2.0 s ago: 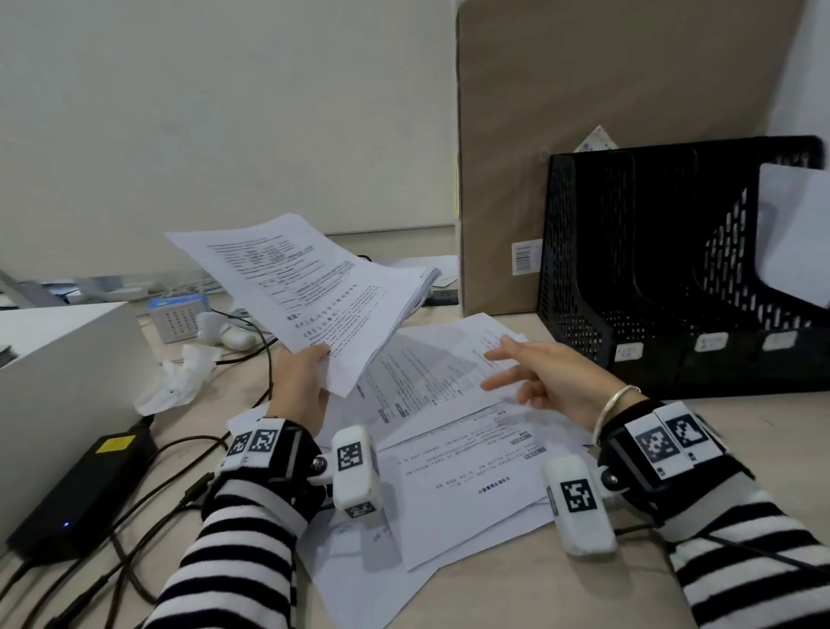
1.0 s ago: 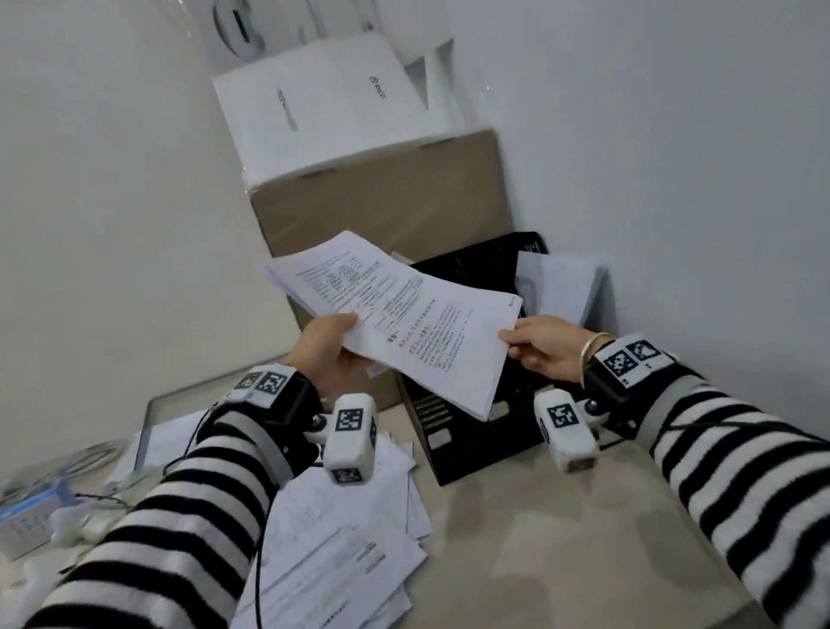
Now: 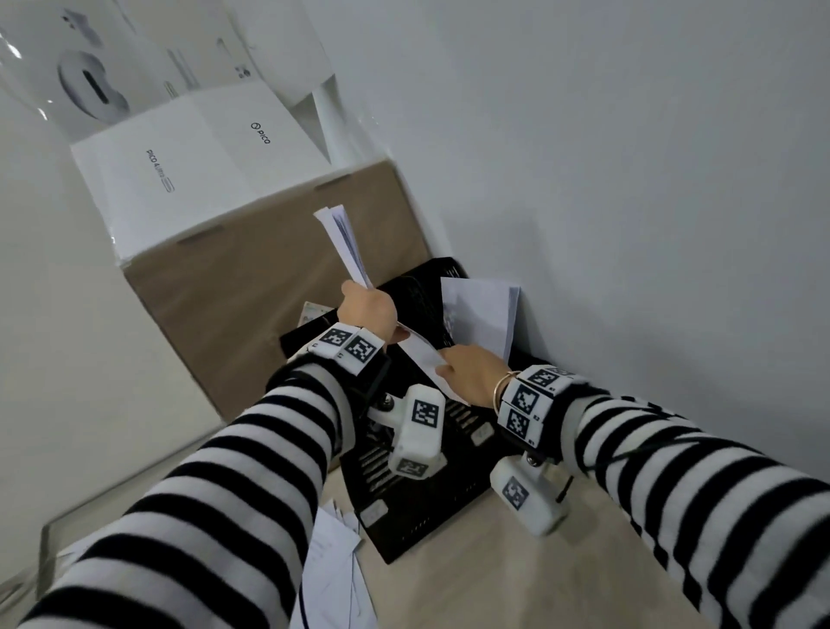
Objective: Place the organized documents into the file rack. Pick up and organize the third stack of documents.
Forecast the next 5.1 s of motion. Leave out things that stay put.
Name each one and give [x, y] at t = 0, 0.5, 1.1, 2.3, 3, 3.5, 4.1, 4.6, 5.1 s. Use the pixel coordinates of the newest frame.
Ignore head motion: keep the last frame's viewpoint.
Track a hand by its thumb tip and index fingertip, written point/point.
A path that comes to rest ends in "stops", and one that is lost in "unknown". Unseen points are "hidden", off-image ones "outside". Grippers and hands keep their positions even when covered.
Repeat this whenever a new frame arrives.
stack of printed documents: [370, 285] [442, 339] [459, 339] stops
printed paper sheet: [327, 558] [327, 558] [327, 558] [239, 565] [287, 470] [283, 479] [278, 487] [266, 479] [266, 496]
left hand: [376, 296]/[370, 291] [454, 352]/[430, 349] outside outside outside outside outside outside outside
right hand: [440, 363]/[441, 364] [445, 382]/[473, 387] [283, 563]/[289, 568] [318, 552]/[332, 523] [314, 535]/[304, 543] [307, 539]/[291, 545] [302, 540]/[289, 543] [295, 547]/[290, 563] [271, 577]/[255, 587]

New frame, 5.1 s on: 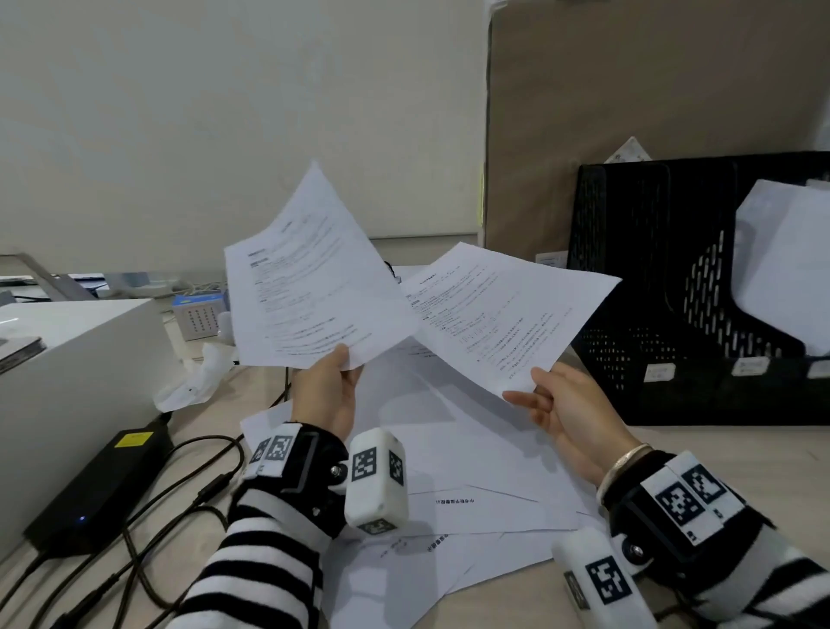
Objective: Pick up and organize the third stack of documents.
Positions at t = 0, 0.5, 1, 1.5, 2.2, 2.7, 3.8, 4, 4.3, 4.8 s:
gathered stack of printed sheets: [311, 283] [410, 304] [461, 311] [464, 306] [480, 304] [459, 297] [422, 308] [367, 315] [343, 317] [357, 318]
printed paper sheet: [503, 311] [510, 336] [573, 360] [574, 325] [585, 322] hidden hidden hidden hidden hidden
printed paper sheet: [454, 434] [454, 434] [454, 434] [454, 434] [454, 434] [454, 434] [454, 434] [454, 434] [454, 434] [409, 418]
left hand: [349, 348]/[343, 335] [419, 367]/[418, 343] [433, 376]/[434, 351] [398, 376]/[403, 384] [425, 387]/[430, 378] [408, 373]/[408, 355] [393, 364]/[403, 363] [355, 369]/[356, 367] [333, 377]/[331, 364] [341, 374]/[340, 369]
right hand: [534, 371]/[523, 370] [494, 386]/[482, 385] [524, 389]/[536, 384] [539, 358]/[541, 340] [535, 345]/[517, 332] [536, 371]/[539, 371] [555, 349]/[543, 360] [550, 358]/[539, 360] [469, 372]/[469, 346] [473, 399]/[487, 361]

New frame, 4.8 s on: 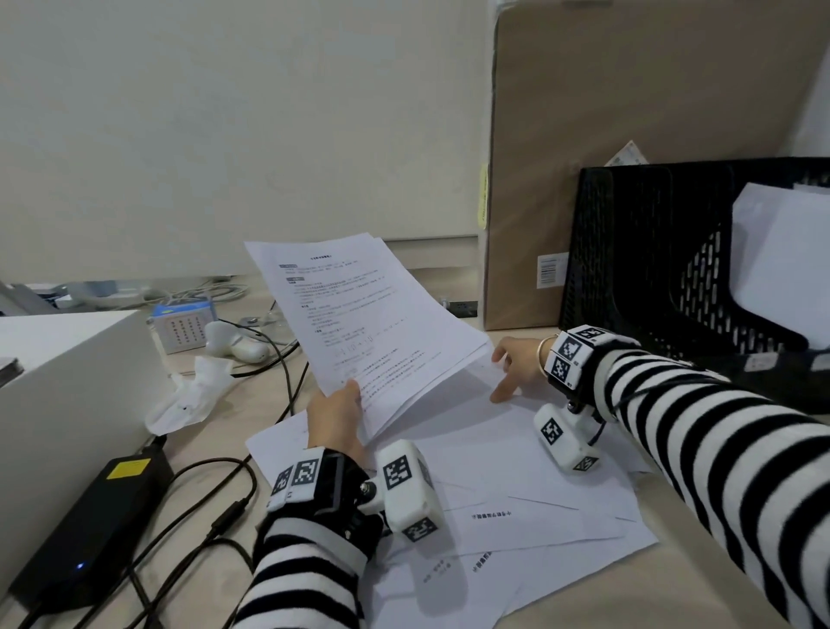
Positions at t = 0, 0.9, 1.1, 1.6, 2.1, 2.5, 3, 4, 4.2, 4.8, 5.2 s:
gathered stack of printed sheets: [366, 324] [388, 315] [404, 325] [367, 288] [389, 292] [485, 338] [381, 314] [292, 322] [251, 317] [355, 335] [471, 332]
printed paper sheet: [486, 434] [586, 341] [613, 373] [764, 344] [681, 314] [732, 352] hidden hidden hidden hidden hidden
printed paper sheet: hidden [573, 448] [573, 448] [573, 448] [573, 448] [573, 448] [573, 448] [438, 368] [449, 313] [609, 294] [575, 334]
left hand: [353, 385]/[348, 379] [384, 369]/[399, 381] [391, 357]/[413, 376] [395, 372]/[389, 353] [385, 362]/[388, 363] [419, 395]/[422, 390] [366, 397]/[368, 384] [304, 391]/[302, 380] [293, 392]/[288, 382] [357, 375]/[358, 355] [439, 377]/[437, 370]
right hand: [488, 404]/[496, 365] [596, 339]/[581, 334] [595, 348]/[580, 347] [550, 348]/[540, 363] [586, 360]/[571, 350] [581, 358]/[589, 335] [568, 363]/[554, 356] [466, 303]/[468, 302] [539, 285]/[535, 292] [552, 350]/[545, 340] [511, 382]/[501, 385]

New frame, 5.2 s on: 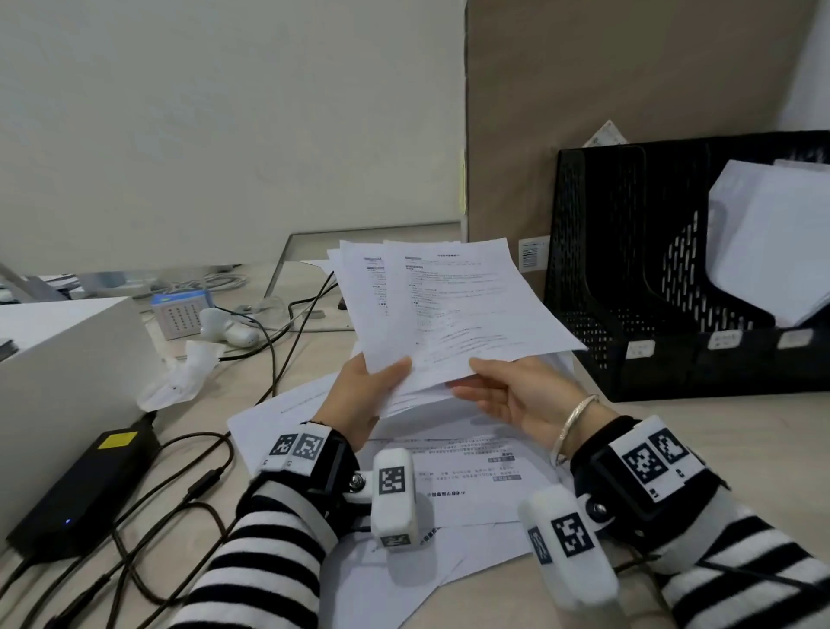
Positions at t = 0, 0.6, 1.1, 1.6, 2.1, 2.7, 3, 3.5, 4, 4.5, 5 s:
gathered stack of printed sheets: [434, 314] [336, 282] [284, 308] [281, 314] [347, 317] [320, 293] [402, 309] [321, 310] [269, 297] [330, 312] [382, 291]
printed paper sheet: [441, 421] [441, 421] [406, 395] [431, 297] [454, 288] [417, 308] [422, 304] hidden hidden hidden hidden
printed paper sheet: hidden hidden hidden [431, 380] [431, 380] [431, 380] [431, 380] [418, 358] [424, 258] [423, 286] [391, 298]
left hand: [405, 357]/[406, 351] [327, 370]/[321, 363] [286, 375]/[285, 369] [291, 377]/[292, 369] [337, 341]/[350, 345] [336, 355]/[337, 335] [367, 354]/[372, 340] [320, 363]/[318, 350] [291, 346]/[282, 335] [344, 335]/[350, 329] [383, 348]/[381, 335]
right hand: [470, 360]/[461, 363] [509, 339]/[502, 331] [430, 373]/[433, 329] [488, 273]/[496, 295] [498, 293]/[485, 274] [514, 317]/[503, 323] [513, 350]/[498, 341] [487, 319]/[492, 315] [506, 282]/[512, 285] [490, 340]/[480, 338] [483, 330]/[490, 354]

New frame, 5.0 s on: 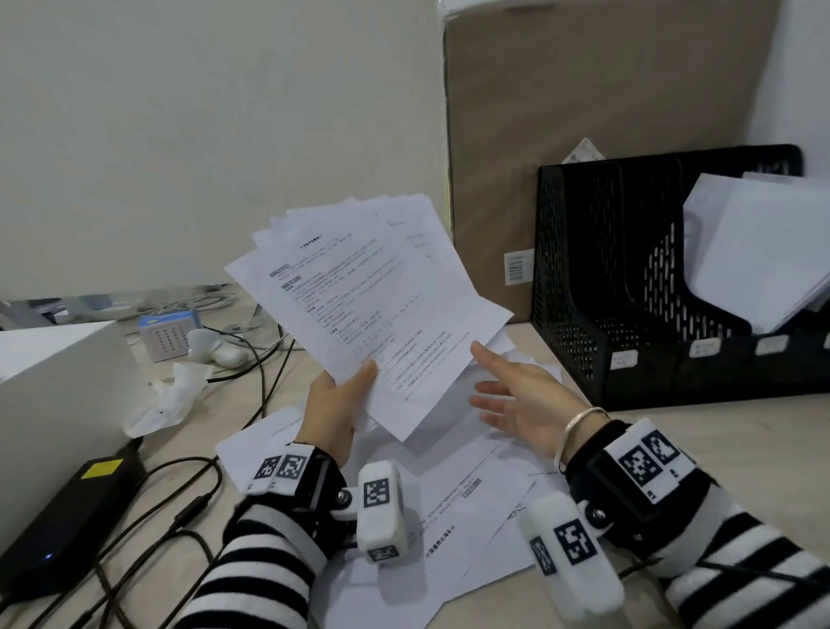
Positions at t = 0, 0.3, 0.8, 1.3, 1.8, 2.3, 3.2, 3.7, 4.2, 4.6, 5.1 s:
gathered stack of printed sheets: [370, 309] [384, 284] [454, 296] [434, 341] [430, 339] [433, 337] [423, 330] [409, 328] [309, 329] [278, 325] [308, 354]
printed paper sheet: [376, 318] [386, 303] hidden hidden hidden hidden hidden hidden hidden hidden hidden
printed paper sheet: [434, 447] [434, 447] [434, 447] [434, 447] [434, 447] [434, 447] [434, 447] [434, 447] [434, 447] [424, 430] [467, 313]
left hand: [372, 366]/[370, 352] [399, 365]/[397, 343] [350, 357]/[288, 343] [348, 367]/[333, 349] [361, 351]/[333, 335] [352, 364]/[347, 352] [401, 361]/[418, 360] [388, 351]/[400, 340] [338, 366]/[336, 350] [307, 371]/[310, 358] [327, 375]/[333, 360]
right hand: [469, 346]/[478, 368] [447, 355]/[439, 354] [534, 309]/[525, 305] [520, 347]/[510, 335] [511, 354]/[509, 340] [509, 357]/[507, 347] [481, 376]/[468, 363] [489, 364]/[483, 364] [495, 351]/[485, 355] [450, 384]/[474, 366] [526, 297]/[531, 294]

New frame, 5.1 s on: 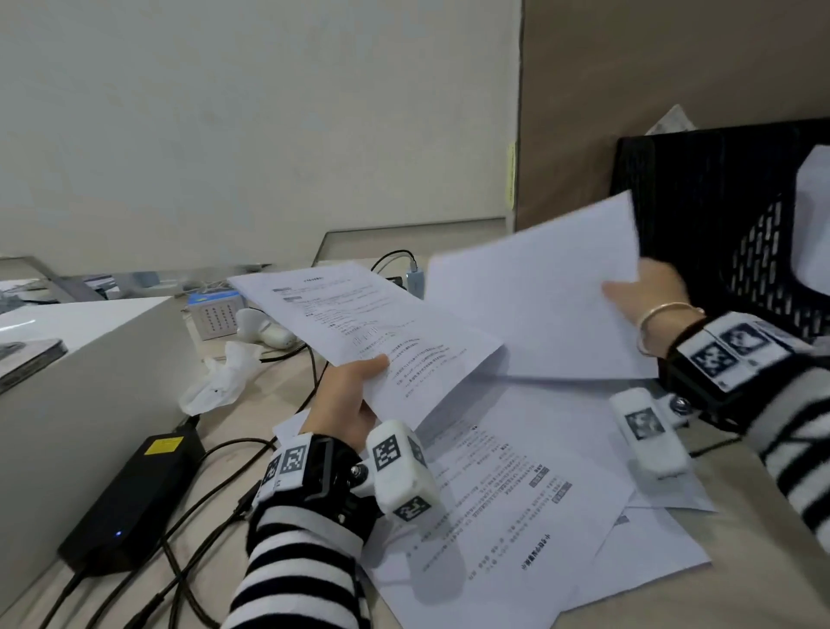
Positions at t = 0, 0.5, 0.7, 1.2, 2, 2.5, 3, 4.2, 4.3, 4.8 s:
gathered stack of printed sheets: [370, 337] [425, 380] [402, 366] [359, 335] [401, 319] [374, 316] [408, 304] [429, 321] [426, 334] [505, 345]
printed paper sheet: [545, 298] [525, 333] [534, 363] [505, 347] [593, 320] [616, 328] [644, 319] [653, 297] [653, 285] [599, 343]
left hand: [390, 360]/[394, 344] [414, 363]/[430, 366] [422, 374]/[437, 383] [408, 387]/[406, 376] [426, 359]/[434, 347] [402, 358]/[399, 338] [440, 350]/[443, 334] [430, 336]/[448, 331] [426, 335]/[448, 337] [476, 375]/[474, 354]
right hand: [605, 283]/[608, 280] [560, 375]/[526, 358] [565, 397]/[517, 385] [583, 353]/[575, 330] [602, 353]/[584, 338] [666, 290]/[625, 303] [628, 338]/[618, 329] [620, 348]/[602, 337] [625, 344]/[607, 334] [610, 351]/[607, 329]

